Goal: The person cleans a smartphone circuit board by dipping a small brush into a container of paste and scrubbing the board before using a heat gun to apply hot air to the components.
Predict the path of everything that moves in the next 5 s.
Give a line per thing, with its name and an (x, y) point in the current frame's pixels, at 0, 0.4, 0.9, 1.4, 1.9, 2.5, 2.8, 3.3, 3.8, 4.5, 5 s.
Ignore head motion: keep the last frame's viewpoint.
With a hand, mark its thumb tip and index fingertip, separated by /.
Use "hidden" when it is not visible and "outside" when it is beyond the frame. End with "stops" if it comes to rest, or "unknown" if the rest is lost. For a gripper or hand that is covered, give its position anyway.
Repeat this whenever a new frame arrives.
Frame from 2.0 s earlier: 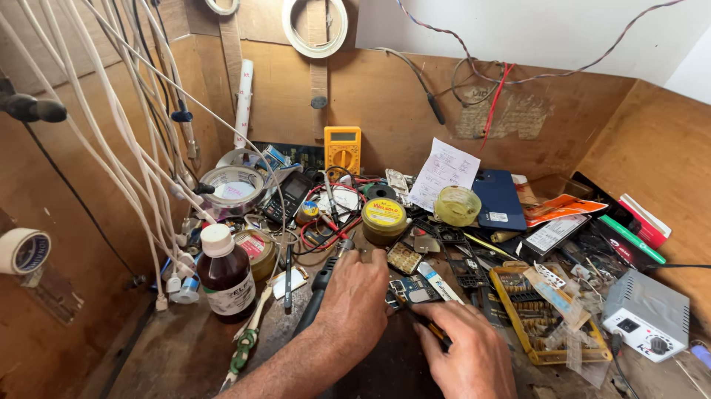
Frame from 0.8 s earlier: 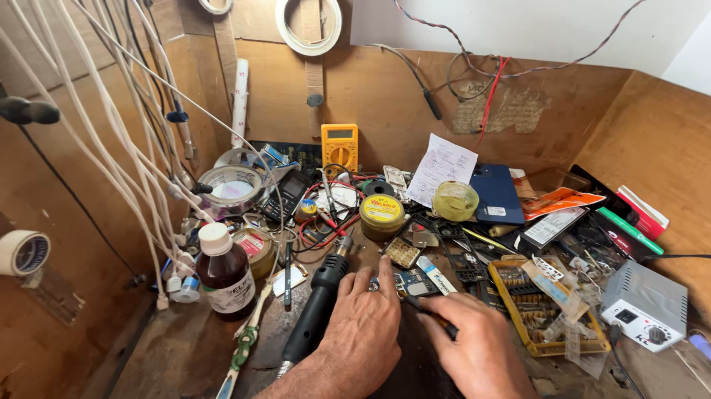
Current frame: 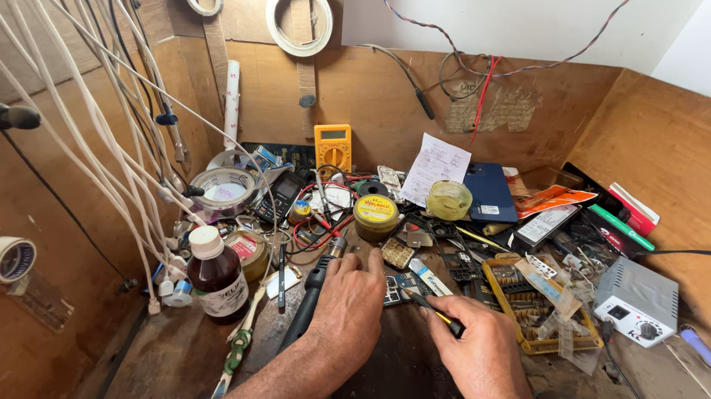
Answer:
small black and yellow brush: (440, 315) (440, 308) (444, 308) (423, 309) (417, 316) (420, 323) (481, 289) (518, 268) (507, 266) stops
black heat gun with red hose: (308, 304) (308, 304) (308, 304) (308, 304) (308, 304) (308, 304) (308, 304) (308, 304) (312, 309) (361, 323) (373, 261)
left hand: (359, 310)/(369, 252) (360, 300)/(367, 246) (360, 302)/(368, 259) (366, 305)/(367, 260) (364, 303)/(365, 249) (364, 303)/(368, 257) (375, 297)/(391, 273) (398, 283)/(409, 239) (316, 348)/(285, 305) (329, 359)/(326, 344) (366, 328)/(299, 273)
right hand: (430, 315)/(432, 295) (430, 306)/(435, 293) (429, 304)/(436, 293) (407, 305)/(412, 294) (409, 320)/(414, 300) (411, 328)/(412, 306) (468, 288)/(475, 274) (505, 269)/(510, 259) (493, 270)/(505, 262) (346, 353)/(331, 317) (379, 287)/(370, 227)

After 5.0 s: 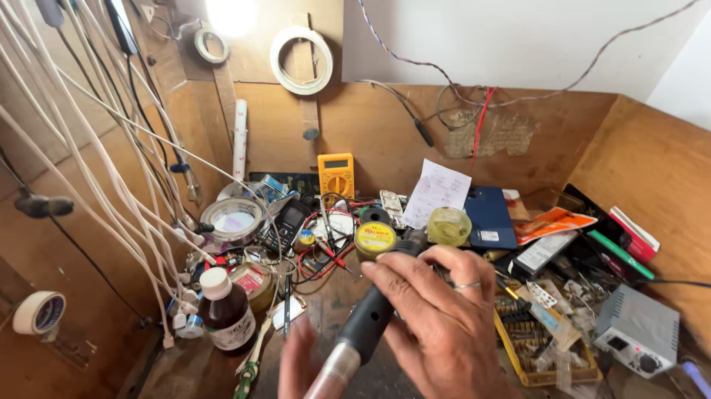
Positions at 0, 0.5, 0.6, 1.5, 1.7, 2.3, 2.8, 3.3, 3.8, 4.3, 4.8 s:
black heat gun with red hose: (378, 305) (328, 279) (327, 277) (329, 262) (323, 261) (315, 266) (323, 267) (358, 254) (377, 254) (361, 247) (372, 249)
blue smartphone circuit board: (394, 310) (394, 310) (394, 310) (394, 310) (394, 310) (390, 310) (384, 310) (380, 309) (385, 314) (376, 308) (373, 310)
left hand: (374, 364)/(311, 310) (355, 252)/(356, 252) (347, 245)/(349, 252) (366, 229)/(369, 248) (362, 226)/(365, 243) (355, 229)/(355, 247) (358, 220)/(362, 240) (392, 195)/(395, 221) (409, 196)/(391, 235) (391, 191)/(378, 229) (403, 197)/(391, 233)
right hand: (386, 324)/(375, 269) (435, 299)/(451, 272) (437, 311)/(449, 285) (447, 318)/(448, 296) (444, 305)/(442, 288) (418, 330)/(423, 301) (396, 336)/(411, 303) (415, 314)/(421, 301) (417, 312)/(424, 300) (400, 334)/(401, 295) (428, 300)/(429, 285)

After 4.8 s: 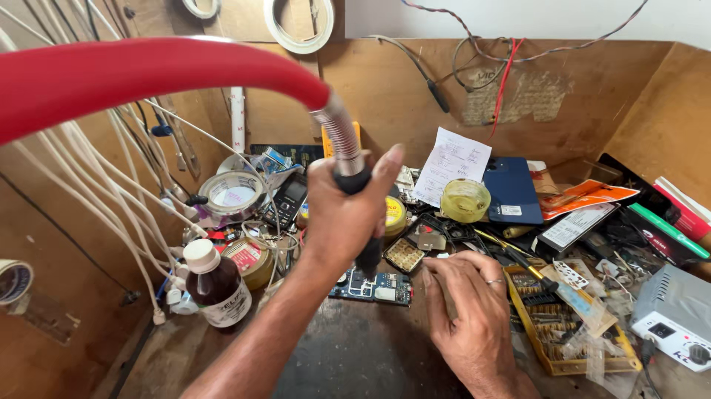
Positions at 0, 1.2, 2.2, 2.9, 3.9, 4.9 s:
left hand: (397, 155)/(383, 198) (383, 150)/(369, 195) (383, 143)/(370, 183) (380, 150)/(365, 190) (385, 153)/(372, 196) (393, 156)/(384, 198)
right hand: (428, 278)/(430, 260) (448, 278)/(454, 266) stops

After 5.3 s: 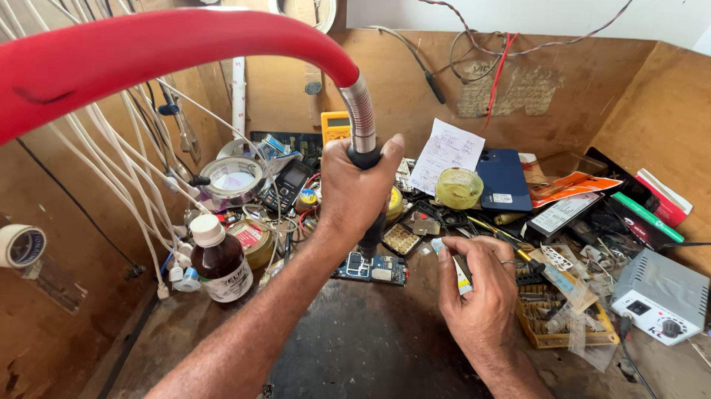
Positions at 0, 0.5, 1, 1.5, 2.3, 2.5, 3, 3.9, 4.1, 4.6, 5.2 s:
black heat gun with red hose: (369, 199) (365, 195) (357, 199) (350, 195) (362, 194) (356, 189) (368, 191) (361, 189) (356, 197) (359, 202) (355, 193)
left hand: (400, 141)/(386, 179) (396, 135)/(388, 172) (385, 137)/(373, 177) (377, 129)/(370, 160) (389, 133)/(377, 166) (386, 130)/(378, 164) (394, 135)/(383, 171) (382, 128)/(376, 167) (378, 136)/(370, 174) (385, 139)/(376, 177) (382, 129)/(379, 168)
right hand: (441, 253)/(448, 244) (442, 254)/(447, 244) (442, 254)/(447, 244) (469, 238)/(475, 229) (433, 210)/(439, 200) (427, 216)/(433, 206) (420, 223)/(426, 214) (420, 226)/(425, 216) (423, 226)/(427, 219) (419, 229)/(424, 221) (419, 231)/(426, 223)

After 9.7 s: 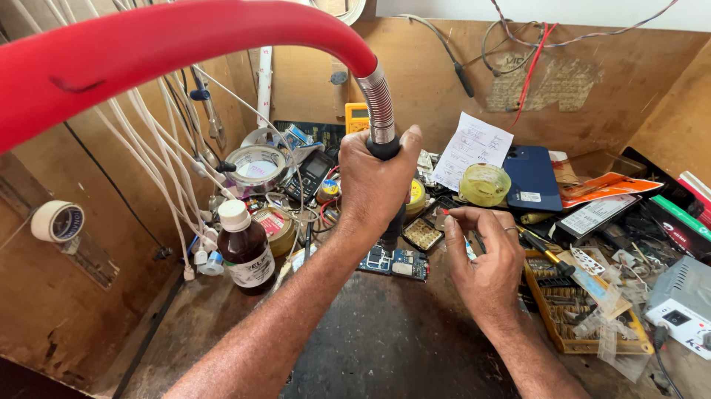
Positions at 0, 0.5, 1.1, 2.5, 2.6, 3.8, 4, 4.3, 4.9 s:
black heat gun with red hose: (388, 190) (383, 191) (371, 187) stops
left hand: (417, 130)/(406, 172) (412, 130)/(402, 170) (396, 124)/(389, 163) stops

